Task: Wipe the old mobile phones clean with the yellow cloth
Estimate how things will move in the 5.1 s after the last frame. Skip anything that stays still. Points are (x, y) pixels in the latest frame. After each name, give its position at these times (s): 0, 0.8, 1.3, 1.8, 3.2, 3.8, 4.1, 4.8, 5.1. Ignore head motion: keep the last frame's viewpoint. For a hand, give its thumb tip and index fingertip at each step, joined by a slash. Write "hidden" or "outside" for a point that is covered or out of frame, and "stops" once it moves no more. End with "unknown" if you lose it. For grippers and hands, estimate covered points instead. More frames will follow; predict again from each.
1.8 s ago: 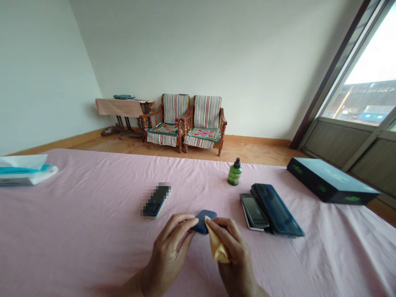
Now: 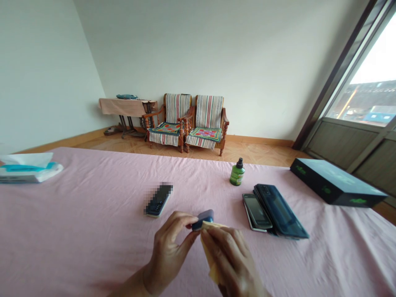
dark blue mobile phone: (204, 219) (204, 221) (203, 221) (202, 220) (202, 224) (202, 230) (203, 234) (208, 245) (208, 246)
yellow cloth: (211, 257) (216, 252) (213, 256) (216, 254) (218, 250) (212, 262) (210, 250) (219, 239) (219, 233)
left hand: (197, 228)/(198, 224) (199, 232)/(202, 229) (200, 233)/(203, 230) (200, 232)/(203, 229) (201, 238)/(205, 240) (204, 264)/(200, 211) (205, 269)/(201, 209) (208, 280)/(209, 218) (208, 279)/(208, 218)
right hand: (215, 253)/(202, 232) (218, 247)/(206, 233) (217, 247)/(205, 235) (218, 246)/(206, 234) (222, 243)/(206, 229) (206, 250)/(200, 255) (211, 243)/(202, 249) (220, 234)/(205, 232) (220, 228)/(206, 226)

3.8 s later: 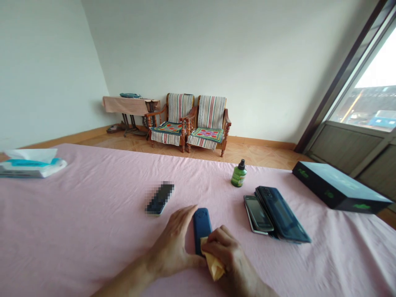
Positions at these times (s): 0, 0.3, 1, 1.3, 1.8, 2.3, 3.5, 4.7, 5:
dark blue mobile phone: (203, 230) (204, 234) (208, 246) stops
yellow cloth: (213, 262) (211, 250) (220, 240) (220, 234) (222, 236) (225, 247) (227, 234) (214, 229) (216, 229)
left hand: (205, 264)/(201, 211) (205, 269)/(203, 209) (208, 281)/(210, 218) (208, 280)/(209, 218) (208, 282)/(210, 218) (207, 282)/(208, 218) (209, 285)/(209, 219) (210, 286)/(206, 212) (209, 286)/(204, 213)
right hand: (207, 251)/(201, 255) (212, 243)/(203, 249) (221, 235)/(206, 232) (221, 229)/(207, 226) (220, 230)/(210, 231) (223, 242)/(213, 239) (224, 226)/(218, 233) (217, 225)/(205, 225) (219, 224)/(208, 225)

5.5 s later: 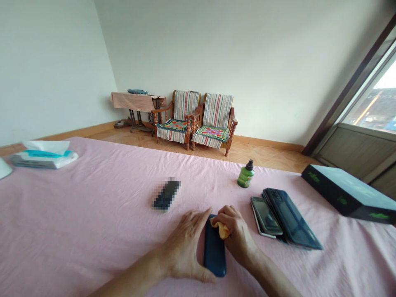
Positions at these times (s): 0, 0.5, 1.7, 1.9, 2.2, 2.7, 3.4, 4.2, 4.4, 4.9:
yellow cloth: (222, 229) (223, 231) (228, 230) (224, 233) (223, 236) (223, 238) (218, 232) (220, 233) stops
left hand: (214, 282)/(211, 211) (214, 281)/(212, 211) (216, 284)/(213, 212) (218, 287)/(213, 211) (218, 286)/(212, 213) (219, 288)/(212, 215) (218, 288)/(212, 216) (217, 288)/(214, 220) stops
right hand: (223, 226)/(212, 228) (223, 229)/(212, 231) (228, 226)/(217, 228) (224, 228)/(213, 230) (220, 230)/(211, 233) (220, 232)/(209, 232) (215, 229)/(208, 228) (216, 226)/(210, 230) (216, 229)/(207, 229) (217, 229)/(205, 228)

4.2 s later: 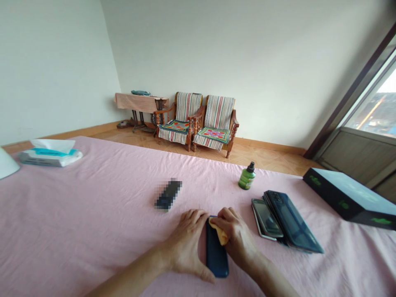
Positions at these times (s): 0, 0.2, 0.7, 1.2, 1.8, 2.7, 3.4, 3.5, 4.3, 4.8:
yellow cloth: (221, 233) (222, 235) (222, 236) (222, 252) (220, 239) (222, 236) (227, 248) (225, 234) (223, 242) (216, 230)
left hand: (218, 288)/(215, 221) (217, 290)/(215, 222) (217, 289)/(215, 223) (215, 289)/(215, 221) (215, 289)/(216, 220) (216, 290)/(215, 221) (217, 290)/(216, 220) (217, 290)/(215, 220) (217, 291)/(215, 219) (215, 284)/(209, 202)
right hand: (217, 227)/(211, 231) (217, 230)/(208, 229) (218, 230)/(206, 228) (216, 244)/(211, 253) (215, 234)/(208, 237) (218, 230)/(208, 228) (221, 242)/(213, 244) (221, 229)/(212, 232) (223, 238)/(211, 235) (214, 224)/(209, 228)

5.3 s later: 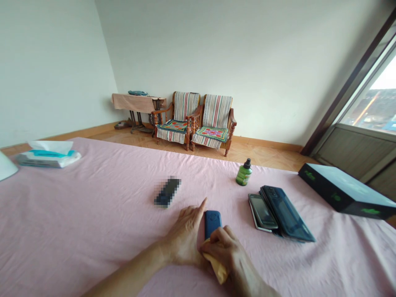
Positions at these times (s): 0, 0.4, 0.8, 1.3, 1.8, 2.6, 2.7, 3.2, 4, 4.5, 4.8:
yellow cloth: (216, 265) (219, 224) (214, 222) (220, 235) (232, 272) (215, 253) (217, 259) (228, 276) (232, 265) (227, 231) (227, 228)
left hand: (210, 268)/(207, 198) (212, 271)/(204, 195) (213, 270)/(206, 196) (213, 270)/(207, 197) (211, 269)/(206, 196) (211, 271)/(206, 197) (211, 270)/(207, 198) (212, 269)/(215, 213) (215, 272)/(215, 213) stops
right hand: (208, 254)/(202, 263) (221, 222)/(208, 216) (217, 218)/(207, 220) (226, 234)/(213, 224) (224, 261)/(213, 259) (206, 248)/(202, 251) (205, 253)/(201, 256) (217, 268)/(207, 271) (225, 253)/(216, 254) (226, 228)/(214, 222) (227, 225)/(217, 225)

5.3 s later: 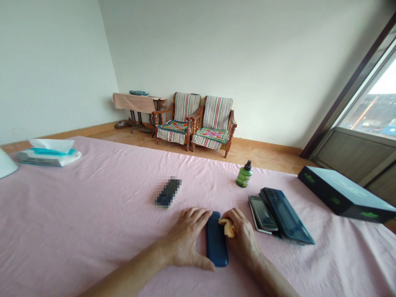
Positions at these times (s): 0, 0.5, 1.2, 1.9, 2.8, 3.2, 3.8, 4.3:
yellow cloth: (228, 228) (228, 228) (227, 224) (229, 224) (228, 224) (227, 227) (220, 225) (223, 224)
left hand: (216, 276)/(215, 214) (218, 275)/(216, 215) (217, 272)/(215, 214) (216, 272)/(216, 215) (217, 272)/(216, 214) (216, 271)/(213, 214) (215, 270)/(211, 204) (216, 271)/(212, 205)
right hand: (229, 224)/(223, 223) (226, 222)/(221, 227) (225, 219)/(218, 220) (225, 218)/(222, 226) (226, 219)/(218, 223) (224, 221)/(214, 222) (220, 220)/(210, 221) (222, 220)/(211, 221)

